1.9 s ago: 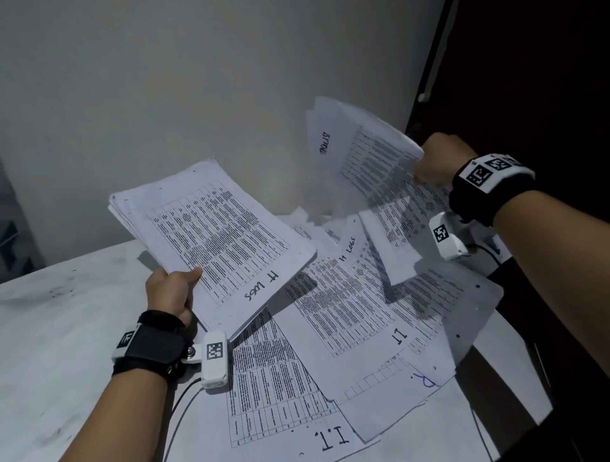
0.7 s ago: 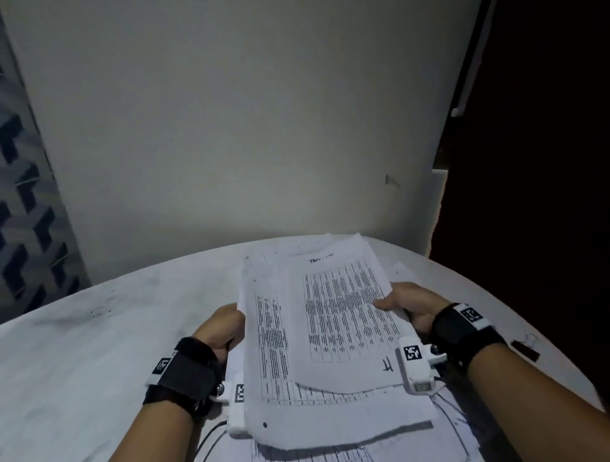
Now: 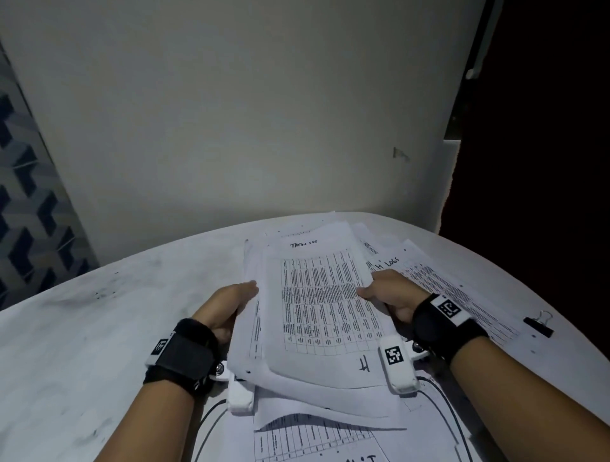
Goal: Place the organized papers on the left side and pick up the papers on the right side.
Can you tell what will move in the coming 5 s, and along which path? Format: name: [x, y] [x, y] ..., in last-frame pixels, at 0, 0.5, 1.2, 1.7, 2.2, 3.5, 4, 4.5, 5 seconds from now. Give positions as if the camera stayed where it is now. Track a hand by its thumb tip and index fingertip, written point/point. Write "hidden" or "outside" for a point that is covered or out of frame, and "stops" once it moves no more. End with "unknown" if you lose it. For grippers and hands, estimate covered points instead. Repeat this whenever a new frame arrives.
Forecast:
thick stack of printed papers: [300, 324] [292, 273] [192, 147] [220, 204] [226, 202] [220, 198] [231, 208] [212, 208] [289, 140]
small bunch of printed sheets: [319, 305] [301, 268] [195, 147] hidden hidden hidden hidden hidden hidden
left hand: [260, 287]/[264, 291] [251, 281]/[255, 243] [165, 189]/[148, 158] [176, 192]/[148, 153] [178, 179]/[108, 108] [177, 172]/[113, 92] [188, 204]/[181, 174] [190, 205]/[181, 188] [189, 192]/[96, 149]
right hand: [354, 292]/[360, 286] [334, 270]/[326, 262] [246, 181]/[244, 186] [264, 185]/[259, 175] [264, 198]/[268, 175] [262, 182]/[257, 165] [271, 203]/[269, 193] [259, 218]/[254, 203] [296, 184]/[301, 173]

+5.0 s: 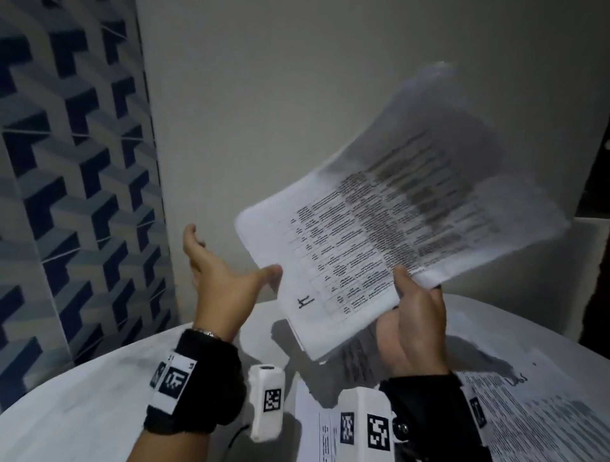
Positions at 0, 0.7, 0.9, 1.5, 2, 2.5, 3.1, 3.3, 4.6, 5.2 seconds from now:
thick stack of printed papers: [386, 219] [294, 282] [301, 302] [288, 314] [288, 315] [289, 315] [290, 324] [289, 327] [291, 320] [285, 316]
left hand: [275, 269]/[201, 223] [220, 314]/[219, 305] [215, 325]/[220, 310] [215, 308]/[207, 281] [214, 297]/[196, 237] [219, 295]/[200, 243] [206, 304]/[206, 279] [212, 333]/[216, 303] [213, 326]/[219, 300] [207, 328]/[211, 297]
right hand: [392, 269]/[397, 256] [387, 296]/[383, 283] [366, 306]/[361, 288] [353, 313]/[354, 293] [363, 309]/[360, 291] [363, 308]/[359, 291] [370, 307]/[364, 289] [355, 328]/[352, 304] [361, 324]/[357, 310] [367, 319]/[361, 299]

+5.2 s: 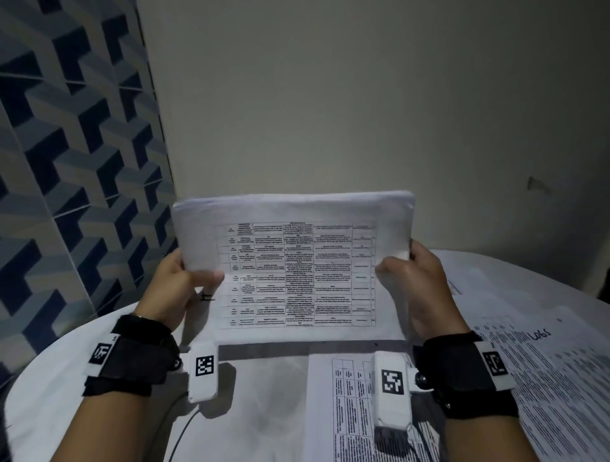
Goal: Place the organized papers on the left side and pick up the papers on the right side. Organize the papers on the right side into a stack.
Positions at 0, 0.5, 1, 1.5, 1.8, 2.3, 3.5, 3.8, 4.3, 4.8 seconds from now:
thick stack of printed papers: [297, 270] [333, 236] [383, 352] [353, 334] [321, 276] [308, 282] [304, 284] [307, 285] [312, 291] [361, 339]
loose printed sheets marked LT: [548, 386] [548, 386] [548, 386] [548, 386] [548, 386] [479, 373] [564, 352] [566, 316] [587, 210] [542, 161]
left hand: [221, 281]/[223, 252] [267, 298]/[259, 268] [201, 284]/[262, 308] [295, 368]/[304, 323] [292, 322]/[286, 287] [291, 325]/[283, 294] [289, 330]/[278, 299] [289, 330]/[275, 301] [290, 332]/[278, 302] [313, 354]/[319, 320]
right hand: [381, 272]/[376, 253] [394, 264]/[388, 257] [488, 399]/[469, 351] [556, 376]/[544, 389] outside [573, 444]/[607, 437] outside outside outside outside

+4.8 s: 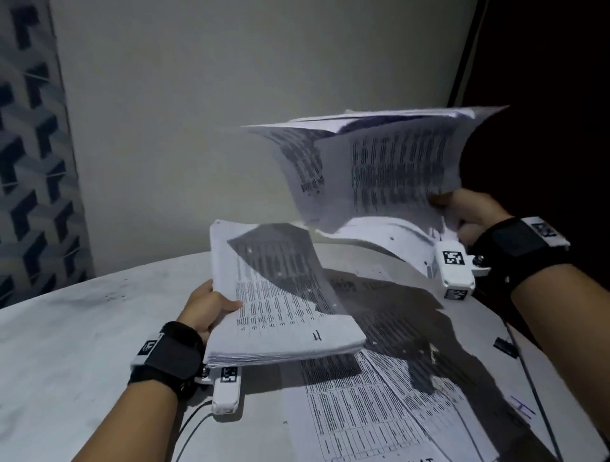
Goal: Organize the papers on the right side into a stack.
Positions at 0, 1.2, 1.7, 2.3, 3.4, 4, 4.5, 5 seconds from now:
thick stack of printed papers: [274, 295] [260, 367] [256, 376] [259, 375] [258, 372] [256, 375] [287, 362] [257, 371]
loose printed sheets marked LT: [381, 176] [315, 308] [313, 304] [308, 311] [321, 311] [307, 317] [354, 282] [323, 326]
left hand: [237, 310]/[241, 286] [245, 317]/[234, 315] [244, 337]/[260, 318] [251, 336]/[262, 309] [255, 339]/[259, 312] [245, 317]/[233, 310] [262, 314]/[243, 309] [253, 294]/[255, 313]
right hand: [425, 197]/[423, 196] [348, 298]/[361, 301] [359, 303]/[369, 301] [342, 315]/[353, 314] [353, 312]/[358, 313] [342, 312]/[355, 314] [393, 303]/[387, 302] [352, 332]/[357, 328]

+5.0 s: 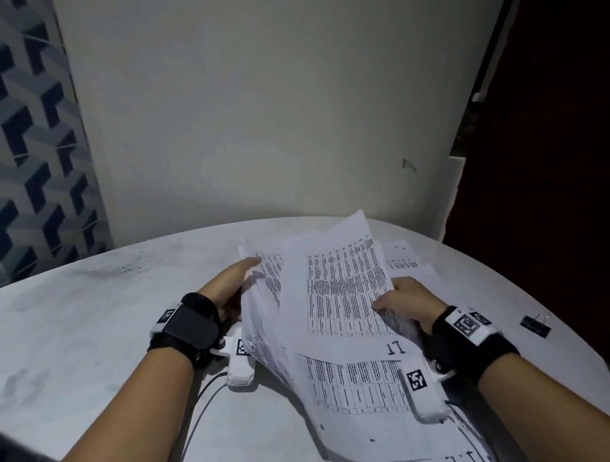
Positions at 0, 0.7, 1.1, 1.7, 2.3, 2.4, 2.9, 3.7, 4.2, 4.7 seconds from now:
thick stack of printed papers: [272, 343] [262, 261] [261, 164] [272, 171] [280, 182] [281, 184] [288, 189] [299, 173] [292, 170] [290, 176]
loose printed sheets marked LT: [338, 300] [312, 214] [286, 131] [289, 145] [292, 189] [295, 192] [293, 196] [303, 181] [295, 177] [296, 184]
left hand: [266, 267]/[268, 286] [242, 251]/[235, 238] [233, 169]/[231, 137] [236, 176]/[226, 148] [220, 146]/[215, 149] [224, 148]/[219, 135] [182, 129]/[199, 115] [238, 150]/[239, 139] [262, 163]/[247, 134] [255, 158]/[235, 118]
right hand: [369, 307]/[374, 303] [332, 260]/[323, 260] [318, 164]/[331, 177] [315, 176]/[325, 163] [331, 187]/[335, 179] [329, 186]/[334, 185] [327, 187]/[333, 168] [339, 162]/[350, 143] [327, 172]/[335, 157] [328, 182]/[336, 163]

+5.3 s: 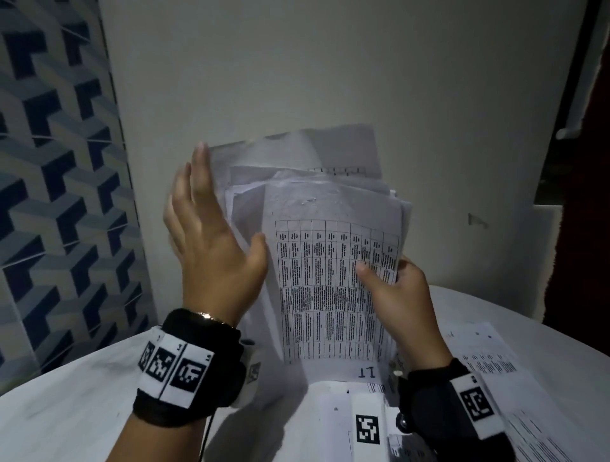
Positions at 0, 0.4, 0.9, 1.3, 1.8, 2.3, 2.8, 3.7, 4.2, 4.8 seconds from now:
thick stack of printed papers: [315, 276] [320, 278] [323, 288] [312, 276] [305, 242] [263, 303] [292, 302] [302, 303] [309, 308] [305, 309]
loose printed sheets marked LT: [322, 286] [325, 289] [326, 293] [315, 277] [308, 244] [263, 308] [292, 307] [302, 308] [309, 311] [305, 313]
left hand: [263, 230]/[203, 146] [332, 195]/[350, 142] [277, 213]/[230, 114] [260, 276]/[252, 258] [252, 256]/[246, 230] [252, 240]/[259, 230] [219, 303]/[208, 267] [231, 296]/[193, 246] [238, 270]/[229, 229] [227, 312]/[224, 293]
right hand: [359, 260]/[360, 252] [359, 262]/[360, 249] [366, 257]/[368, 248] [365, 251]/[365, 237] [349, 266]/[353, 260] [338, 279]/[348, 247] [360, 293]/[364, 258] [378, 284]/[379, 270] [382, 286]/[382, 271] [389, 296]/[383, 283]

